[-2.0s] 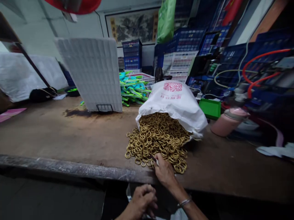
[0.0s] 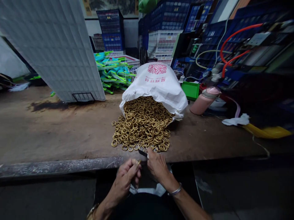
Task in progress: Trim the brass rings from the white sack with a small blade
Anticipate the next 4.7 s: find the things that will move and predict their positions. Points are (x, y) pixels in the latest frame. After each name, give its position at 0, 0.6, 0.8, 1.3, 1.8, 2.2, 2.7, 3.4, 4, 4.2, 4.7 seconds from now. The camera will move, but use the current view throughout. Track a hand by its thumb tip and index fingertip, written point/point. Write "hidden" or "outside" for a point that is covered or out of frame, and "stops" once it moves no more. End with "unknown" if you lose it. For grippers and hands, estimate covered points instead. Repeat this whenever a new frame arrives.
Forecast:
small dark blade with white-wrapped handle: (144, 153) (138, 151) (144, 149) (149, 148) (148, 149) (144, 158) (141, 153) (136, 146) (144, 149) stops
brass ring: (138, 163) (129, 164) (129, 162) hidden hidden hidden hidden hidden hidden hidden hidden
brass ring: hidden hidden hidden (139, 156) (139, 156) (139, 155) (135, 161) (124, 168) hidden hidden hidden
left hand: (139, 163)/(139, 169) (129, 155)/(131, 159) (132, 152)/(132, 155) (138, 151)/(136, 157) (138, 155)/(139, 161) (137, 154)/(136, 160) (133, 160)/(134, 165) (126, 155)/(127, 159) (134, 154)/(135, 149) (135, 155)/(138, 157) (135, 155)/(135, 159)
right hand: (152, 159)/(147, 155) (147, 152)/(143, 150) (145, 151)/(143, 152) (141, 152)/(144, 157) (141, 151)/(143, 157) (145, 159)/(141, 159) (148, 156)/(143, 153) (141, 149)/(140, 146) (139, 153)/(139, 156) (136, 157)/(140, 161) (136, 152)/(138, 158)

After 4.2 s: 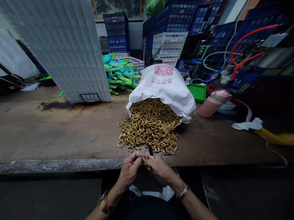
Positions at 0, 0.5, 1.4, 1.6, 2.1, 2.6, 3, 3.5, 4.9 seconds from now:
small dark blade with white-wrapped handle: (151, 152) (150, 152) (150, 153) (150, 153) (152, 148) (144, 160) (144, 153) (136, 147) (147, 155)
brass ring: (144, 161) (142, 158) (141, 156) (141, 157) (143, 157) (136, 158) (137, 165) (123, 172) hidden
left hand: (143, 158)/(145, 159) (143, 157)/(143, 162) (144, 158)/(143, 164) (144, 159)/(144, 166) (141, 157)/(142, 164) (141, 157)/(141, 164) (135, 164)/(138, 172) (124, 159)/(127, 159) (142, 159)/(142, 164)
right hand: (144, 159)/(148, 163) (144, 154)/(146, 161) (143, 153)/(144, 157) (143, 153)/(145, 160) (145, 151)/(146, 160) (150, 165)/(143, 160) (151, 158)/(146, 154) (142, 151)/(140, 148) (143, 153)/(142, 159)

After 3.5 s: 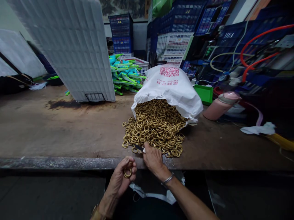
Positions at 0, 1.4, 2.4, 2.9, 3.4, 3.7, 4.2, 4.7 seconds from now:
small dark blade with white-wrapped handle: (140, 148) (152, 156) (151, 161) (140, 164) (141, 150) (140, 152) (143, 150) (144, 157)
brass ring: hidden (145, 158) (146, 160) (134, 162) (132, 166) hidden hidden hidden
left hand: (129, 159)/(132, 160) (147, 160)/(148, 165) (148, 161)/(146, 167) (138, 163)/(137, 169) (131, 161)/(134, 166) (130, 162)/(132, 165) (134, 161)/(133, 165) (143, 156)/(142, 157)
right hand: (147, 152)/(145, 148) (148, 154)/(147, 161) (156, 168)/(148, 163) (151, 163)/(145, 158) (145, 154)/(145, 150) (147, 154)/(145, 152) (147, 153)/(148, 150) (149, 159)/(145, 157)

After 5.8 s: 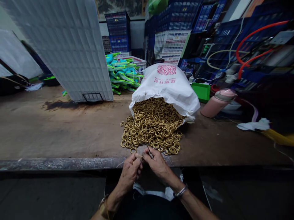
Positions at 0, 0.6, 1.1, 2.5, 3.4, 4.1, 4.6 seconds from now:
small dark blade with white-wrapped handle: (150, 153) (144, 161) (146, 147) (159, 147) (155, 153) (146, 159) (147, 160)
brass ring: hidden hidden hidden (149, 158) (146, 157) (137, 161) (133, 163)
left hand: (142, 156)/(141, 163) (142, 157)/(140, 163) (137, 159)/(138, 164) (148, 160)/(151, 158) (144, 156)/(143, 160) (142, 157)/(140, 163) (140, 159)/(139, 162)
right hand: (143, 153)/(144, 158) (151, 165)/(144, 161) (153, 150)/(148, 145) (150, 152)/(150, 156) (150, 154)/(149, 159) (154, 162)/(147, 158) (155, 165)/(146, 160)

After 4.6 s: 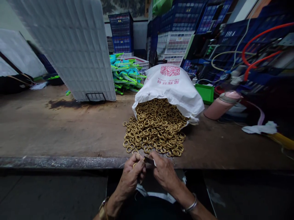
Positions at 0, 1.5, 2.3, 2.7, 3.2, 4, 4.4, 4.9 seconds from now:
small dark blade with white-wrapped handle: (150, 161) (160, 157) (158, 153) (157, 151) (158, 148) (156, 152) (151, 149) (147, 148)
brass ring: hidden (152, 158) (149, 158) (149, 159) (149, 158) (156, 173) hidden hidden
handful of brass rings: hidden (135, 171) hidden hidden hidden (144, 178) hidden hidden
left hand: (143, 160)/(142, 163) (139, 158)/(138, 160) (150, 159)/(152, 162) (151, 158)/(150, 163) (147, 158)/(147, 162) (154, 171)/(151, 176) (158, 183)/(154, 183) (151, 177)/(151, 179)
right hand: (158, 166)/(149, 161) (154, 158)/(154, 157) unknown

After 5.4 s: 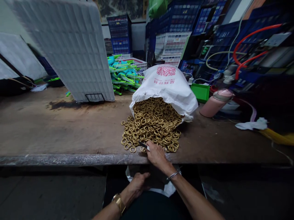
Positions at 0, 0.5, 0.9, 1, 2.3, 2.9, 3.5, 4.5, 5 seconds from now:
small dark blade with white-wrapped handle: (144, 145) (151, 148) (153, 147) (153, 147) (147, 153) (145, 146) (141, 146) (148, 144) (151, 144)
brass ring: hidden (147, 152) (146, 151) (147, 151) (143, 150) (138, 155) (129, 162) hidden hidden
left hand: (152, 173)/(150, 177) (144, 154)/(143, 152) (147, 153)/(149, 156) (147, 153)/(150, 155) (147, 149)/(146, 154) (137, 156)/(139, 160) (129, 152)/(131, 157) (143, 157)/(145, 151) (144, 156)/(147, 158)
right hand: (150, 149)/(147, 147) (151, 150)/(148, 150) (149, 146)/(150, 151) (149, 146)/(150, 151) (153, 156)/(147, 153) (152, 151)/(147, 148) (144, 149)/(145, 146) (143, 148)/(145, 151) (144, 146)/(146, 151)

